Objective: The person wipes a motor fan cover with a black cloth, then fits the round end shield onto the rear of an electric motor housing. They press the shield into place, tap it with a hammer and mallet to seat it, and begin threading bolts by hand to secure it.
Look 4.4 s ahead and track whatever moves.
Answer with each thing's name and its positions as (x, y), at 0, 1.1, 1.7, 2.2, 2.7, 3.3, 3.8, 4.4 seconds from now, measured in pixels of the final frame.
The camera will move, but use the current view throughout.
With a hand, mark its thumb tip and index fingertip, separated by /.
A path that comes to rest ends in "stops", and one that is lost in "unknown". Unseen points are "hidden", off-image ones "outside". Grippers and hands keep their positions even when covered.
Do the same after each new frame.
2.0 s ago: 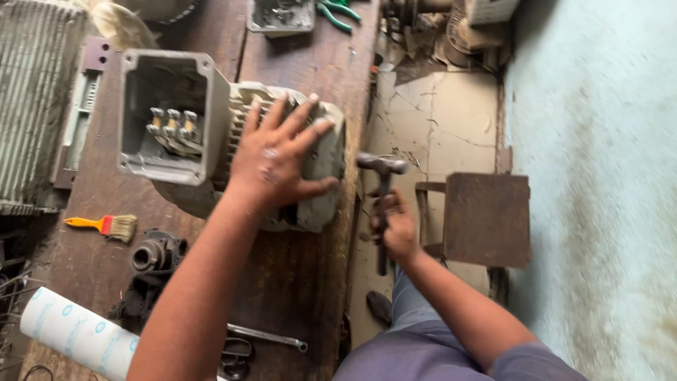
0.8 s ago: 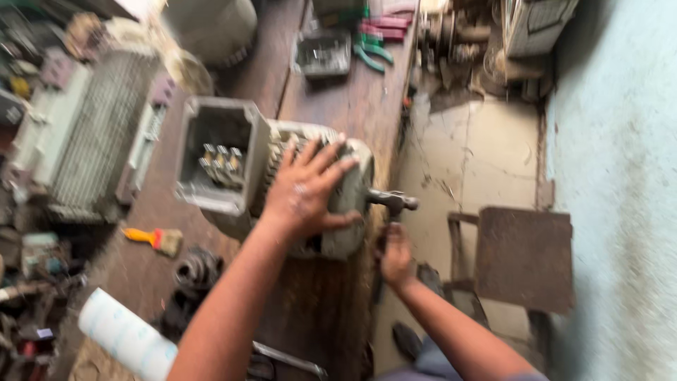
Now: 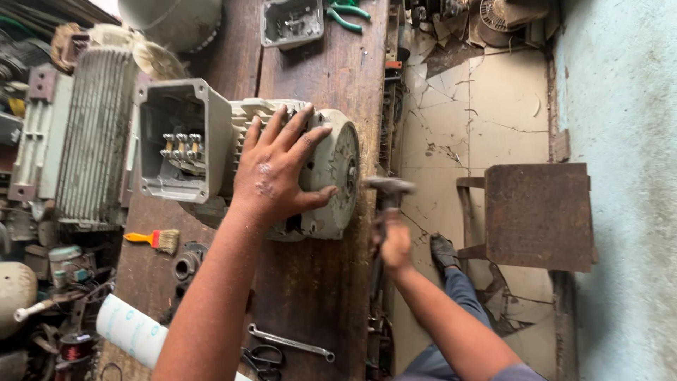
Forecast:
grey finned motor housing with terminal box: (231, 164) (232, 163) (235, 168) (241, 171) (246, 163) (252, 170) (258, 205) (260, 219)
round grey end shield: (334, 175) (333, 174) (334, 176) (333, 166) (334, 160) (329, 174) (286, 119) (279, 137)
small ball-peen hammer: (383, 217) (397, 220) (428, 183) (353, 83) (327, 72) stops
left hand: (331, 194)/(324, 126) (334, 192)/(324, 124) (337, 183)/(327, 119) (341, 194)/(330, 129) (323, 193)/(282, 138) (152, 198)/(182, 176) (261, 300)/(254, 302) (242, 214)/(182, 234)
right hand: (389, 195)/(366, 215) (403, 213)/(381, 217) (418, 181)/(415, 187) (347, 91)/(337, 67) (346, 167)/(332, 114) (333, 153)/(322, 126) (263, 102)/(230, 111) (267, 130)/(232, 127)

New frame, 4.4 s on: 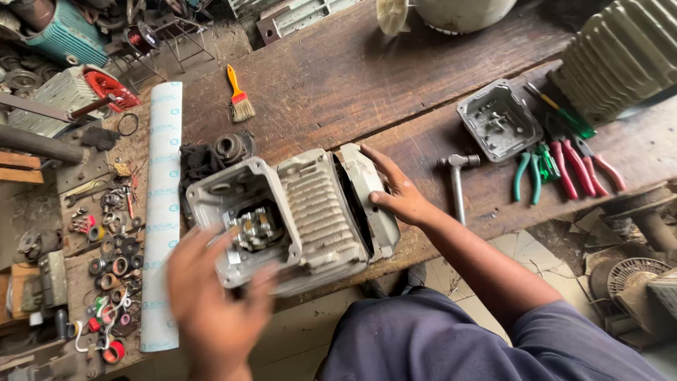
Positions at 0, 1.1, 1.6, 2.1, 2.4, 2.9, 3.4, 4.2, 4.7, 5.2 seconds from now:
grey finned motor housing with terminal box: (291, 228) (294, 224) (298, 199) (302, 178) (282, 219) (281, 227) stops
round grey end shield: (370, 201) (380, 200) (364, 199) (349, 198) (360, 203) (369, 203) stops
heavy block-headed mallet: hidden hidden hidden hidden (544, 257) (473, 272) (438, 239) (439, 246) (421, 244) (443, 232)
left hand: (272, 263)/(230, 235) (390, 223)/(364, 161) unknown
right hand: (369, 197)/(362, 145) (497, 265)/(496, 252) (498, 181)/(507, 174) (503, 179)/(510, 178) (527, 257)/(542, 271) (484, 293)/(481, 293) (433, 232)/(424, 253) (435, 238)/(429, 259) (432, 237)/(423, 255) (442, 229)/(430, 248)

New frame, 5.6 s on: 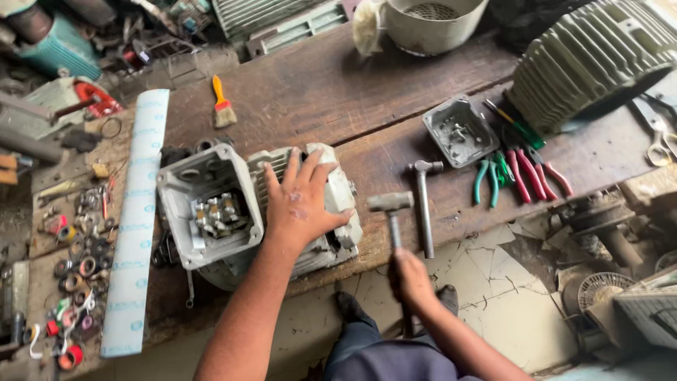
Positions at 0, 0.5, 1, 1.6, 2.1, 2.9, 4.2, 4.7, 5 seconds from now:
heavy block-headed mallet: (397, 239) (412, 232) (411, 232) (389, 215) (407, 204) (381, 215) (380, 200) (374, 204) (374, 204)
left hand: (349, 217)/(330, 165) (348, 218)/(328, 166) (348, 218)/(328, 167) (346, 223)/(328, 169) (345, 225)/(325, 172) (340, 226)/(322, 175) stops
right hand: (403, 231)/(395, 252) (403, 233)/(393, 249) (399, 237)/(388, 250) (396, 217)/(388, 235) (402, 213)/(392, 230) (383, 220)/(378, 235) (381, 200)/(374, 216) (383, 199)/(378, 217) (380, 206)/(375, 220)

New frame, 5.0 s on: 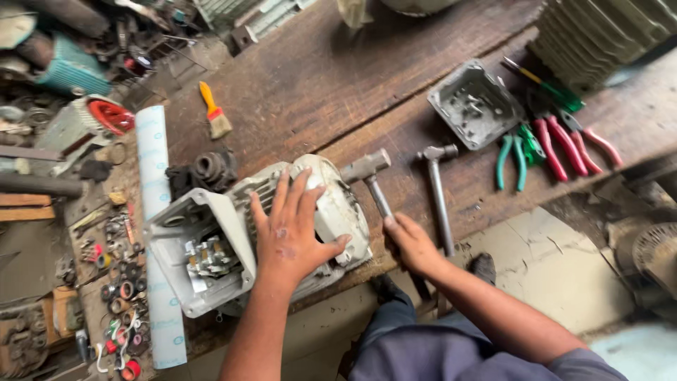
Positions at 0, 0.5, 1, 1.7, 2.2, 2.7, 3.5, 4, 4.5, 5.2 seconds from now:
heavy block-headed mallet: (383, 205) (408, 244) (416, 232) (399, 243) (393, 243) (436, 228) (383, 204) (415, 184) (406, 195) (390, 244)
right hand: (389, 207)/(386, 222) (414, 249)/(411, 266) (408, 240)/(403, 254) (406, 241)/(402, 254) (400, 245)/(397, 252) (428, 240)/(424, 254) (389, 210)/(386, 227) (396, 195)/(391, 211) (405, 207)/(401, 223) (405, 245)/(402, 253)

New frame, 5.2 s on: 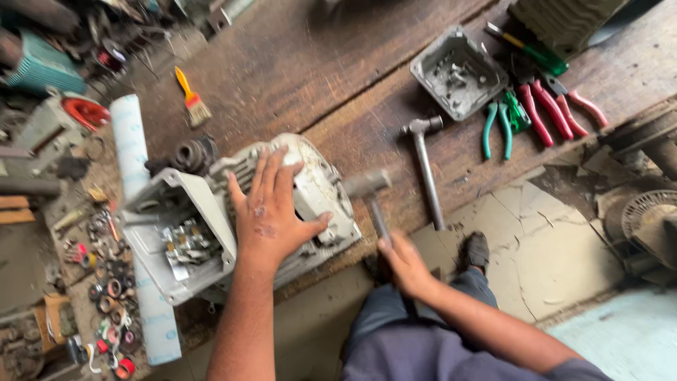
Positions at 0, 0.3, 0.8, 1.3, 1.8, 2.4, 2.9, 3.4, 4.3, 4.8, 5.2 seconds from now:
heavy block-headed mallet: (380, 222) (378, 227) (448, 190) (432, 197) (401, 210) (400, 209) (422, 204) (398, 219) (378, 232) (424, 200) (397, 199)
right hand: (395, 222)/(393, 230) (394, 226)/(388, 222) (419, 203)/(401, 208) (430, 205)/(418, 218) (396, 217)/(388, 231) (387, 218)/(384, 225) (410, 217)/(403, 227) (401, 227)/(395, 240) (378, 232)/(376, 236) (415, 214)/(413, 228) (402, 215)/(402, 229)

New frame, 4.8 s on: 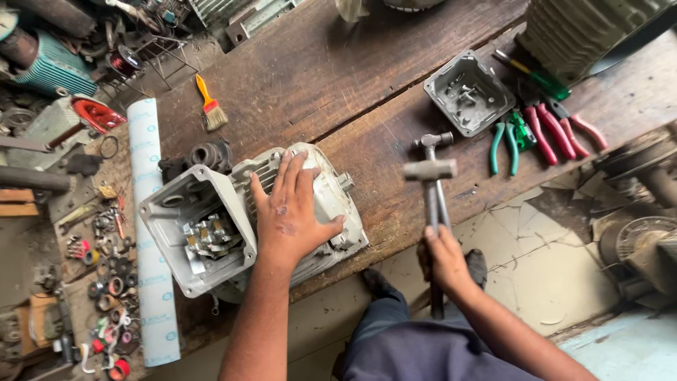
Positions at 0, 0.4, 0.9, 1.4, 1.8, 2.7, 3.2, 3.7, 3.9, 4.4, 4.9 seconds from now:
heavy block-headed mallet: (433, 212) (406, 209) (386, 184) (397, 203) (379, 217) (399, 209) (378, 219) (422, 215) (392, 235) (388, 231) (394, 205)
right hand: (424, 224)/(421, 238) (411, 225)/(410, 239) (388, 202)/(384, 216) (395, 222)/(396, 233) (384, 228)/(387, 236) (394, 217)/(392, 231) (378, 216)/(379, 229) (410, 226)/(406, 238) (391, 239)/(388, 248) (385, 239)/(384, 247) (383, 227)/(383, 236)

